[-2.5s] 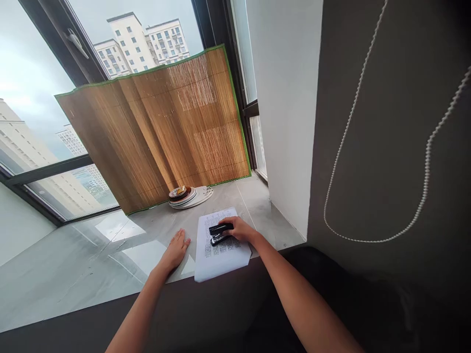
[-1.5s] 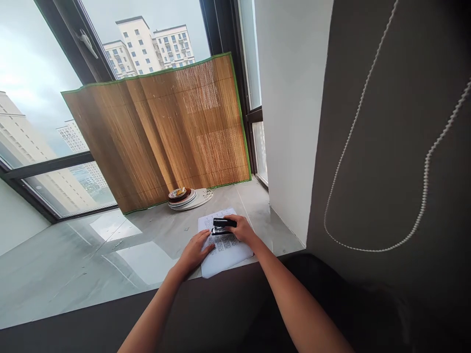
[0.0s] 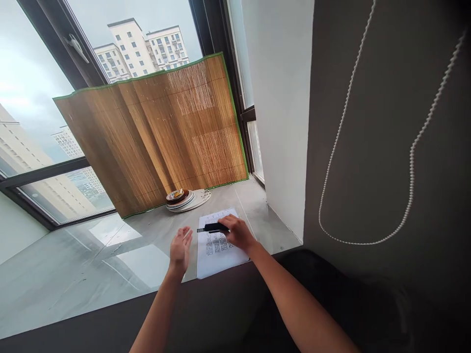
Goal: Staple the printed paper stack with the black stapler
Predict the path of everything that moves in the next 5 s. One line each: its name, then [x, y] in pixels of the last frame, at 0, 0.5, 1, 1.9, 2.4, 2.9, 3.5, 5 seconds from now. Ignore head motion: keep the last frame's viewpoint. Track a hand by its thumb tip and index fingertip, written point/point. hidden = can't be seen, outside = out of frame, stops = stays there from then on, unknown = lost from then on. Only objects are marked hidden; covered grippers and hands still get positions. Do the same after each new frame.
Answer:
small strip of staples: hidden hidden [198, 237] [236, 206] [248, 206] [202, 213] stops
left hand: [183, 227]/[190, 225] [193, 237]/[196, 228] [200, 238]/[200, 238] [192, 230]/[194, 231] [187, 231]/[192, 230] [191, 228]/[195, 227] [199, 231]/[201, 225] [204, 235]/[208, 234]
right hand: [223, 229]/[215, 224] [215, 234]/[207, 237] [219, 234]/[217, 223] [237, 210]/[234, 208] [251, 209]/[246, 206] [218, 235]/[215, 224] [221, 235]/[216, 226] [227, 231]/[222, 222]

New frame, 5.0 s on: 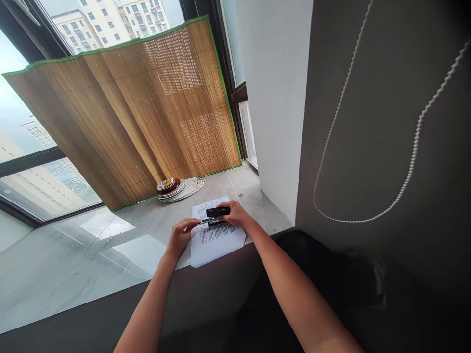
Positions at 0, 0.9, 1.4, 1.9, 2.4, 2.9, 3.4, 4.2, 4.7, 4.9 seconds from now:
black stapler: [217, 216] [226, 222] [226, 222] [226, 222] [212, 224] [243, 191] [244, 194] [233, 197] [233, 199] [233, 201]
printed paper stack: [216, 232] [216, 232] [192, 245] [219, 237] [222, 236] [222, 232] [227, 235] stops
left hand: [196, 224]/[201, 223] [188, 218]/[190, 219] [160, 222]/[164, 224] [167, 221]/[172, 222] [199, 222]/[203, 217] [214, 207]/[218, 206] [228, 210]/[232, 203] [233, 213]/[238, 208] stops
right hand: [220, 218]/[214, 210] [227, 200]/[225, 200] [191, 214]/[192, 208] [214, 209]/[211, 207] [211, 235]/[204, 221] [244, 192]/[237, 186] [242, 195]/[235, 188] [233, 197]/[225, 194] [233, 198]/[225, 197] [233, 200]/[224, 200]

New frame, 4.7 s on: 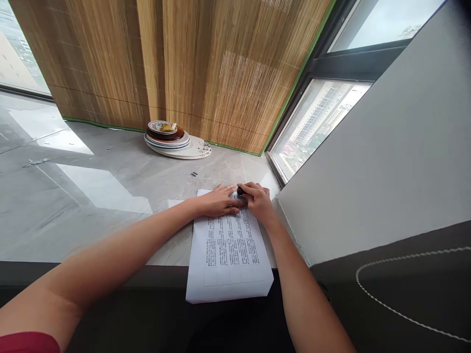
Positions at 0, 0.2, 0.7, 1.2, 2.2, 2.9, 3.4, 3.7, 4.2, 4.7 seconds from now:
black stapler: [242, 193] [240, 195] [255, 191] [244, 204] [241, 224] [254, 230] [257, 227] [258, 237] [261, 228] [297, 265]
small strip of staples: hidden hidden hidden hidden hidden hidden hidden hidden [193, 176] [226, 185]
left hand: [239, 212]/[246, 208] [239, 213]/[244, 209] [236, 210]/[243, 207] [213, 188]/[219, 186] [200, 176]/[215, 184] [198, 173]/[214, 180] [197, 178]/[211, 184] [200, 183]/[213, 190] [189, 173]/[196, 163] [208, 203]/[208, 190]
right hand: [246, 193]/[235, 186] [244, 195]/[233, 190] [262, 197]/[258, 186] [239, 208]/[241, 197] [251, 212]/[240, 208] [249, 203]/[250, 198] [239, 212]/[231, 205] [228, 221]/[215, 222] [233, 214]/[239, 205] [203, 213]/[203, 206]

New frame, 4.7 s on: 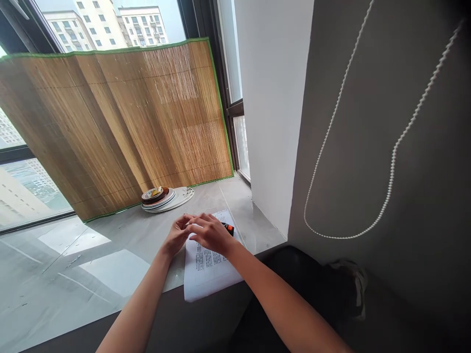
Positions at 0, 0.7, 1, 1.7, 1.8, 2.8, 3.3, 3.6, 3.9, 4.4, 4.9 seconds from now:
black stapler: [227, 229] [227, 229] [227, 229] [227, 229] [227, 229] [214, 224] stops
small strip of staples: [185, 215] [185, 215] [185, 215] [188, 214] [189, 213] [191, 221] [196, 222] [198, 222] [198, 222] hidden hidden
small strip of staples: [204, 211] [235, 205] [235, 208] [236, 208] [236, 207] stops
left hand: [192, 228]/[191, 220] [174, 218]/[176, 219] [187, 224]/[187, 216] [186, 224]/[190, 216] [185, 223]/[188, 216] [190, 220]/[191, 218] [197, 224]/[197, 222] [197, 224]/[200, 222] [199, 224]/[199, 223] [200, 220]/[202, 222] [203, 222]/[204, 224]
right hand: [190, 237]/[188, 232] [235, 204]/[234, 205] [236, 207]/[235, 207] [237, 209]/[234, 204] [237, 208]/[234, 204] [216, 229]/[216, 225] stops

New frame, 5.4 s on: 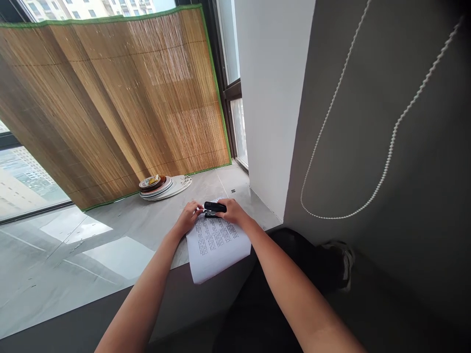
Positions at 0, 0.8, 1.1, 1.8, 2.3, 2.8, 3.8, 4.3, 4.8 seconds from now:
black stapler: [214, 209] [215, 210] [215, 210] [215, 209] [218, 209] [224, 205] [176, 218] stops
printed paper stack: [216, 242] [216, 242] [216, 242] [216, 242] [216, 242] [216, 242] [216, 242] [182, 255] [199, 249]
left hand: [202, 210]/[203, 212] [203, 210]/[202, 210] [203, 209]/[203, 207] [204, 211]/[204, 210] [205, 212]/[204, 211] [200, 210]/[203, 209] [180, 201]/[184, 204] [139, 219]/[141, 220] unknown
right hand: [216, 214]/[216, 211] [216, 215]/[216, 211] [216, 215]/[216, 211] [216, 215]/[216, 211] [216, 214]/[217, 210] [221, 209]/[222, 207] [222, 199]/[222, 199] [191, 210]/[190, 203] [204, 212]/[197, 211]

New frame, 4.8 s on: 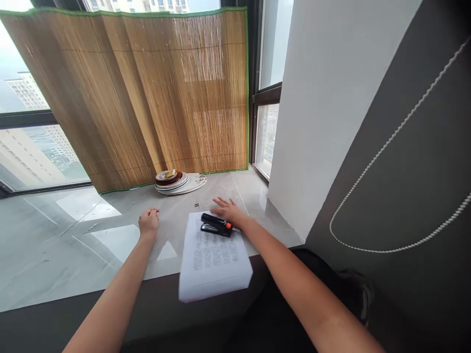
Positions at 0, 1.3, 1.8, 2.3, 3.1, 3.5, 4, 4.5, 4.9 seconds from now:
black stapler: [216, 225] [228, 220] [226, 222] [224, 215] [225, 212] [231, 214] stops
printed paper stack: [214, 255] [226, 245] stops
right hand: [217, 214]/[209, 212] [236, 206]/[231, 213] [224, 219]/[223, 214] [224, 217]/[215, 216] [233, 213]/[220, 210] [227, 218]/[228, 208] [215, 222]/[207, 220] [236, 203]/[235, 203] [247, 198]/[243, 197]

